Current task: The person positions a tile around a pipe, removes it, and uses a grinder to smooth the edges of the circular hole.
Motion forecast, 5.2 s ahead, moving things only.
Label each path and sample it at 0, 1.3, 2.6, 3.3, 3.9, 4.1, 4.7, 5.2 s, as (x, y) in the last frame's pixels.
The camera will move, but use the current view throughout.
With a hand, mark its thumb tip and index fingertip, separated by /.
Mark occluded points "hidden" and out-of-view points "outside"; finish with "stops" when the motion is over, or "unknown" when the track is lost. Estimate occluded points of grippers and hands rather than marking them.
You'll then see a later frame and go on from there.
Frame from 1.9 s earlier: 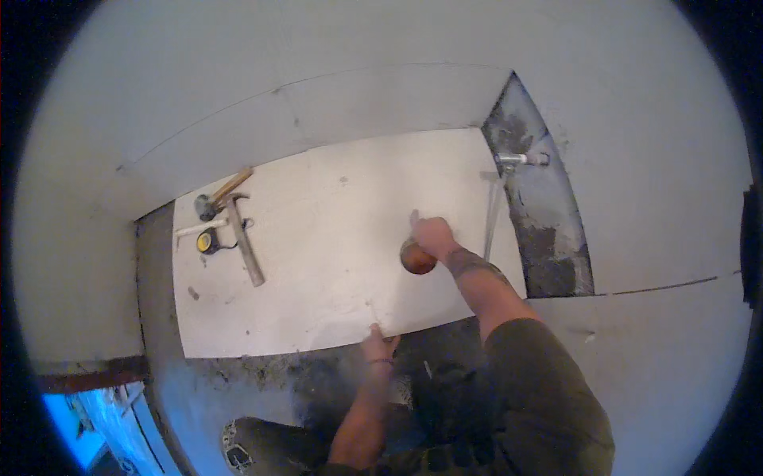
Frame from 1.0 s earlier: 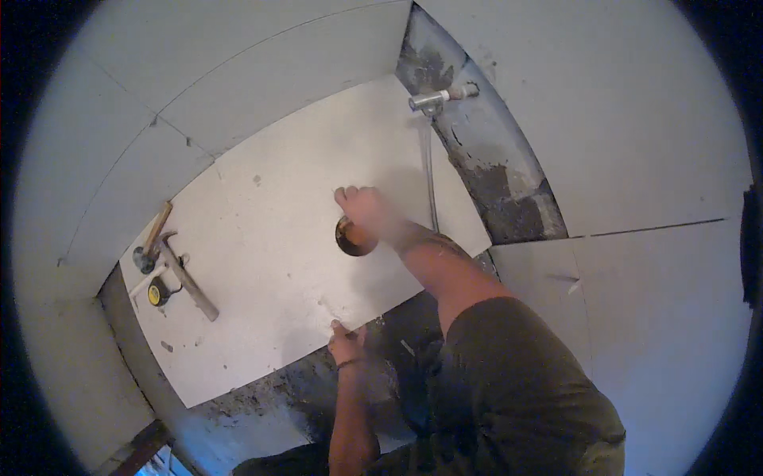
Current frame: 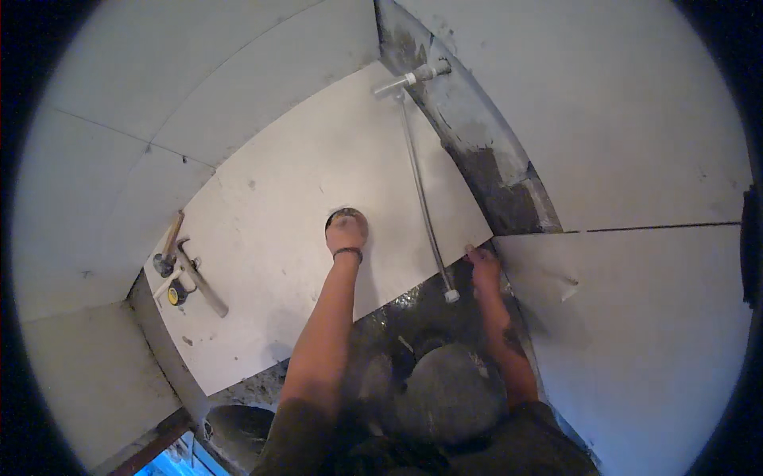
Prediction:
left hand: (351, 217)/(352, 222) (339, 206)/(342, 206) (348, 216)/(350, 219) (273, 255)/(270, 258) (299, 295)/(289, 294) (300, 297)/(291, 297) (341, 207)/(342, 198) (358, 197)/(358, 182)
right hand: (470, 248)/(472, 252) (472, 246)/(481, 235) (470, 243)/(471, 231) (479, 232)/(482, 227) (484, 216)/(478, 224) (483, 218)/(476, 228) (479, 227)/(477, 224) (476, 229)/(475, 223)

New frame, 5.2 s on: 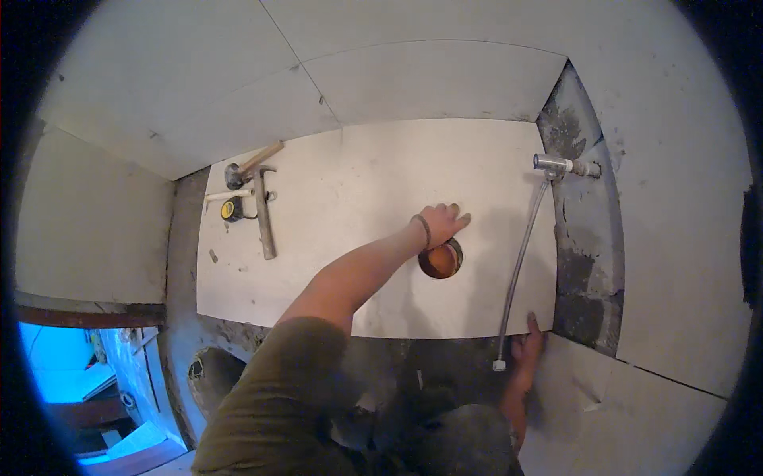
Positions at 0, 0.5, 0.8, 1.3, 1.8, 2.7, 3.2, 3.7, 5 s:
short pencil: hidden hidden hidden hidden hidden hidden hidden (448, 214) (422, 277)
left hand: (449, 233)/(457, 220) (450, 239)/(459, 223) (406, 229)/(402, 207) (265, 202)/(259, 190) (264, 239)/(263, 234) (225, 235)/(226, 231) (222, 222)/(226, 218) (262, 217)/(263, 193) (339, 303)/(345, 264)
right hand: (528, 314)/(527, 308) (528, 318)/(527, 313) (536, 313)/(532, 309) (531, 352)/(528, 358) (509, 289)/(511, 284) (429, 202)/(443, 195) (479, 218)/(480, 220) (459, 217)/(462, 212) (422, 282)/(426, 280)

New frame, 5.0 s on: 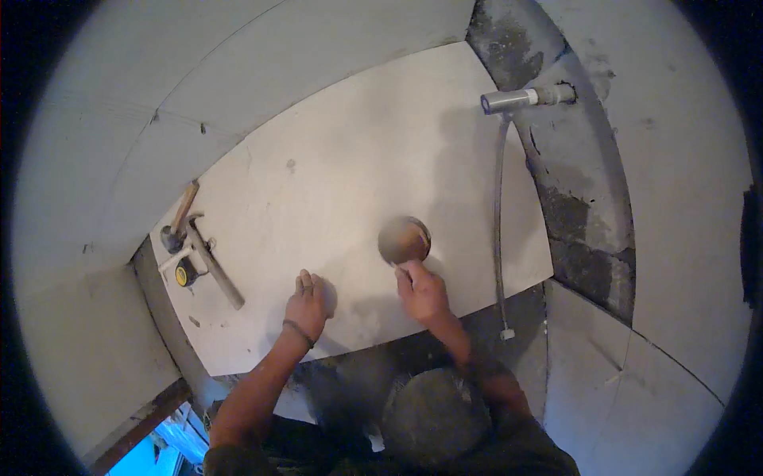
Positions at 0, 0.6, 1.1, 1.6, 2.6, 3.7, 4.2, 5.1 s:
short pencil: (397, 268) (444, 252) (447, 255) (446, 258) (525, 263) (403, 212) (399, 211) (389, 230)
left hand: (328, 315)/(314, 276) (334, 291)/(323, 269) (343, 284)/(334, 265) (345, 277)/(336, 260) (327, 300)/(320, 280) (193, 352)/(188, 346) (195, 347)/(187, 338) (195, 341)/(188, 335)
right hand: (399, 274)/(403, 268) (445, 255)/(450, 253) (443, 258)/(450, 255) (441, 261)/(447, 257) (527, 272)/(526, 261) (394, 218)/(404, 213) (397, 214)/(404, 209) (391, 236)/(395, 230)

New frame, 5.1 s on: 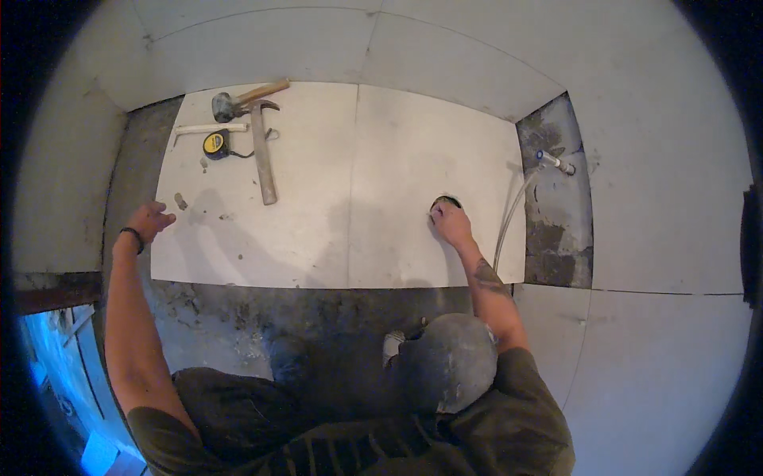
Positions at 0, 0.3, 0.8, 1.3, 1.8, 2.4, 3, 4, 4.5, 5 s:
short pencil: (435, 208) (442, 224) (467, 239) (460, 236) (447, 241) (430, 221) hidden (432, 213) (436, 231) (472, 230)
left hand: (170, 221)/(162, 212) (179, 214)/(173, 210) (147, 247)/(144, 240) (165, 305)/(169, 284) (160, 316)/(161, 302) (186, 320)/(183, 307) (189, 292)/(191, 293) (201, 292)/(197, 291) (207, 290)/(204, 288) (209, 306)/(203, 290)
right hand: (436, 212)/(437, 211) (443, 227)/(444, 227) (467, 239)/(467, 237) (462, 240)/(465, 237) (450, 246)/(449, 246) (429, 229)/(430, 230) (439, 213)/(439, 212) (433, 213)/(432, 213) (439, 234)/(439, 235) (470, 233)/(469, 232)

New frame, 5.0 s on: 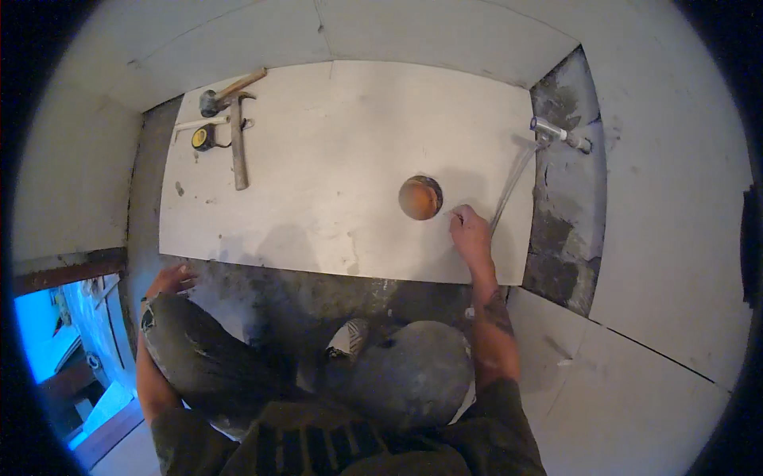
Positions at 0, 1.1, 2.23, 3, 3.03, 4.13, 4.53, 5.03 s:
short pencil: (454, 214) (442, 223) (412, 219) (409, 191) (409, 192) (409, 190) (420, 180) (416, 182)
left hand: (184, 279)/(186, 265) (187, 260)/(189, 256) (184, 265)/(189, 262) (183, 270)/(187, 267) stops
right hand: (450, 218)/(451, 216) (440, 228)/(442, 223) (414, 221)/(415, 218) (412, 188)/(414, 187) (411, 189)/(414, 188) (412, 190)/(415, 189) (422, 177)/(426, 177) (414, 182)/(419, 181)

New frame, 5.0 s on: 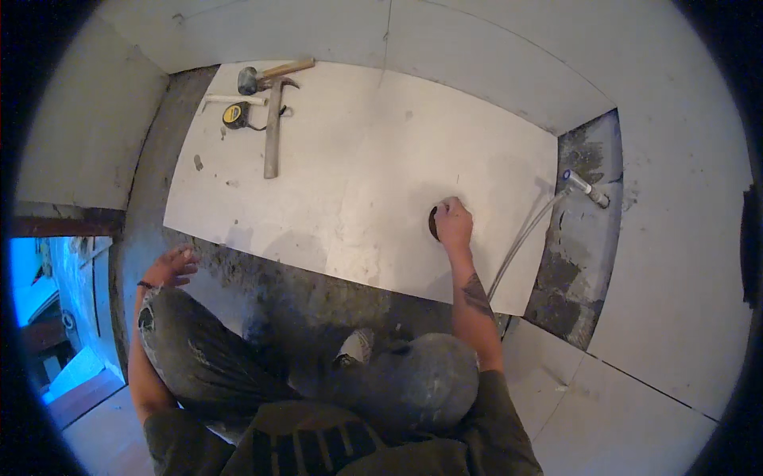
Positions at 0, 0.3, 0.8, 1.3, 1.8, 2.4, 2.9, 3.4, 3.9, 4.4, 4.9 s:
white tile with a circular hole: (453, 193) (453, 193) (453, 193) (445, 192) (445, 187) (457, 177) (458, 191) (451, 186) (437, 186) (440, 189) (431, 191)
short pencil: (444, 206) (433, 218) (494, 263) hidden hidden hidden hidden hidden hidden hidden hidden
left hand: (187, 251)/(191, 247) (188, 252)/(193, 247) (199, 240)/(203, 223) (361, 232)/(344, 219) (344, 221)/(325, 208) (339, 199)/(327, 202) (329, 201)/(327, 205) (330, 200)/(328, 218) (308, 210)/(310, 207) (312, 199)/(311, 218) (317, 207)/(316, 229)
right hand: (442, 206)/(446, 205) (432, 219)/(435, 218) (503, 272)/(505, 272) (460, 302)/(466, 308) (488, 288)/(493, 294) (489, 284)/(494, 290) (507, 314)/(512, 315) (507, 299)/(502, 287) (497, 303)/(492, 294) (500, 290)/(505, 284) (513, 273)/(513, 275)

